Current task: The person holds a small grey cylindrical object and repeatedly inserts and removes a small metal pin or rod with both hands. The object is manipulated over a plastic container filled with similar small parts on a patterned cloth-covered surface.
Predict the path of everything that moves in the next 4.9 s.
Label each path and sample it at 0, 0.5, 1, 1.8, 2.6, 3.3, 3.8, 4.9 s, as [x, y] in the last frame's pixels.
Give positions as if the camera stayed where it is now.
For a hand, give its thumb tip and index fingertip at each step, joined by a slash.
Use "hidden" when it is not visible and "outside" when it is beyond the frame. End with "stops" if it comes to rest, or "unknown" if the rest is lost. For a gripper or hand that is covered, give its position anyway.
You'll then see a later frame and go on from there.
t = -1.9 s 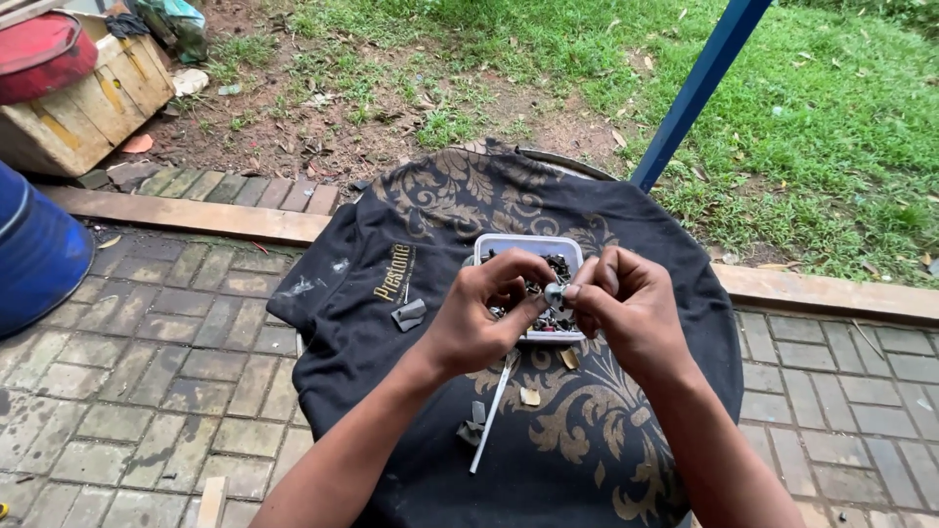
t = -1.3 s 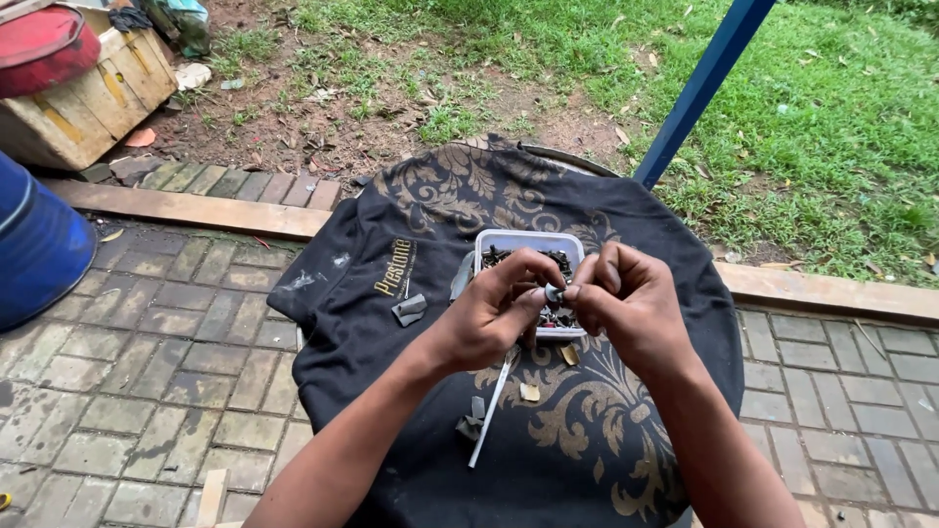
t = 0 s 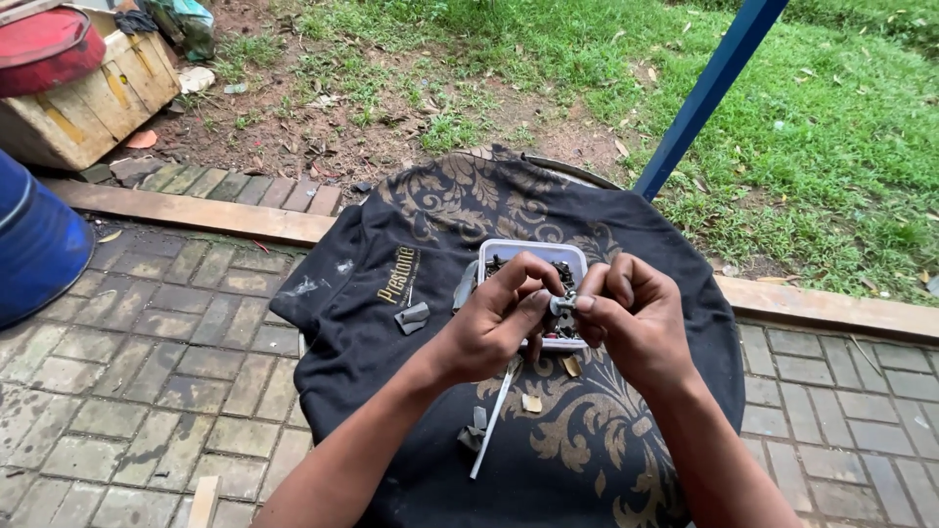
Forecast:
left hand: [540, 292]/[563, 288] [541, 295]/[563, 295] [543, 293]/[565, 293] [540, 288]/[548, 280] [548, 292]/[555, 273] [544, 298]/[545, 280] [552, 301]/[555, 278] [547, 296]/[539, 280]
right hand: [577, 299]/[630, 308] [570, 305]/[623, 314] [573, 304]/[624, 312] [563, 304]/[608, 315] [567, 298]/[607, 310] [564, 297]/[606, 306] [573, 292]/[619, 303] [564, 302]/[612, 312]

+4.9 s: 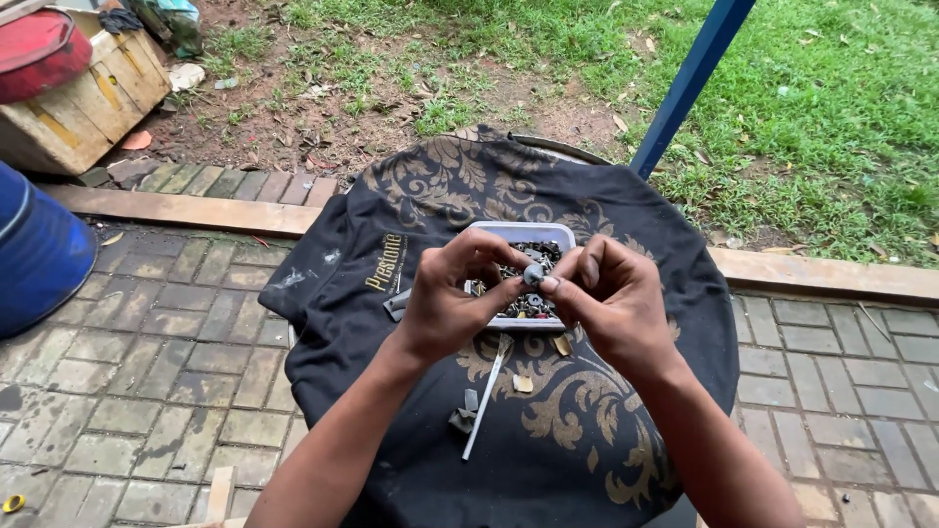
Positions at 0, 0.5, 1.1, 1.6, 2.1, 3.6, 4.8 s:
left hand: [526, 278]/[516, 262] [518, 276]/[506, 267] [524, 277]/[521, 268] [525, 281]/[523, 281] [520, 272]/[525, 268] [521, 272]/[532, 270] [518, 274]/[536, 267]
right hand: [544, 283]/[592, 291] [540, 281]/[589, 288] [543, 286]/[587, 289] [549, 283]/[600, 292] [551, 269]/[596, 284] [548, 266]/[546, 254] [545, 267]/[542, 257]

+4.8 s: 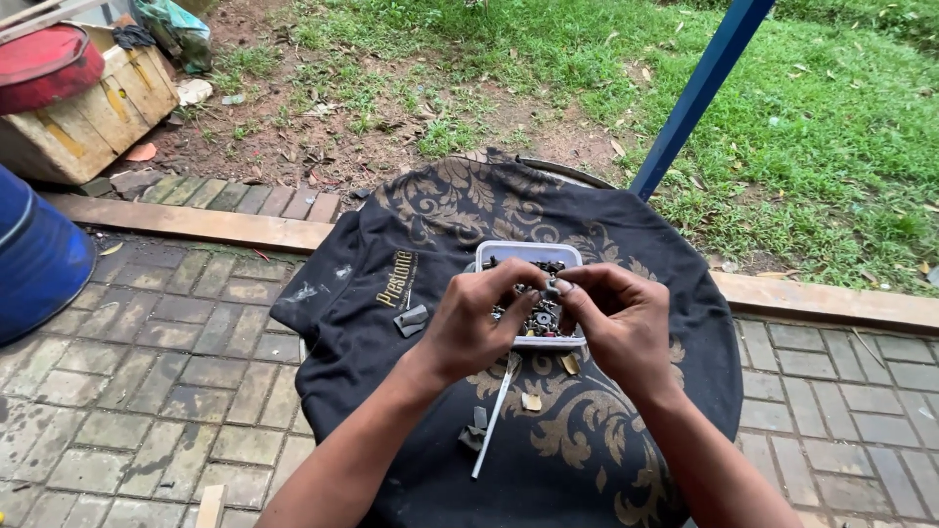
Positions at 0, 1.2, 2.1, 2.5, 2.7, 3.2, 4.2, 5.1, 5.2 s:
small grey cylindrical part: [552, 286] [547, 282] [537, 272] [543, 283] [553, 290] stops
left hand: [532, 292]/[551, 286] [528, 292]/[539, 290] [527, 281]/[525, 285] [534, 289]/[529, 270] [542, 296]/[549, 274] [543, 296]/[557, 278] stops
right hand: [558, 286]/[555, 277] [561, 289]/[557, 279] [555, 294]/[550, 283] [578, 277]/[576, 269] [565, 292]/[567, 282] [567, 286]/[570, 280] [565, 296]/[571, 296] [563, 299]/[568, 298] [567, 293]/[574, 292]

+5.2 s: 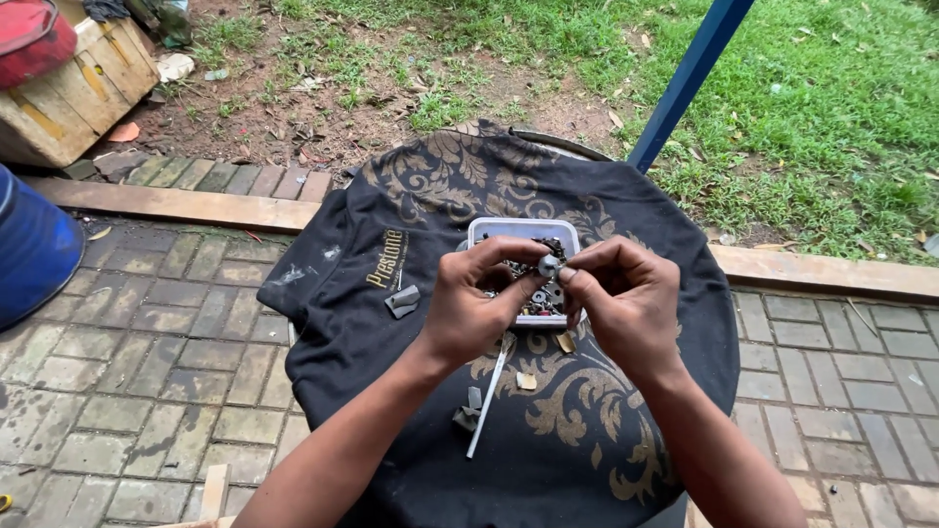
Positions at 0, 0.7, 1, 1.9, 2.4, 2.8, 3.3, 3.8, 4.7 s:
right hand: [562, 270]/[569, 268] [559, 277]/[566, 275] [553, 282]/[558, 281] [557, 286]/[562, 283] [564, 276]/[571, 272] [565, 274]/[569, 272] [574, 265]/[578, 265] [560, 279]/[566, 272] [564, 273]/[590, 270]

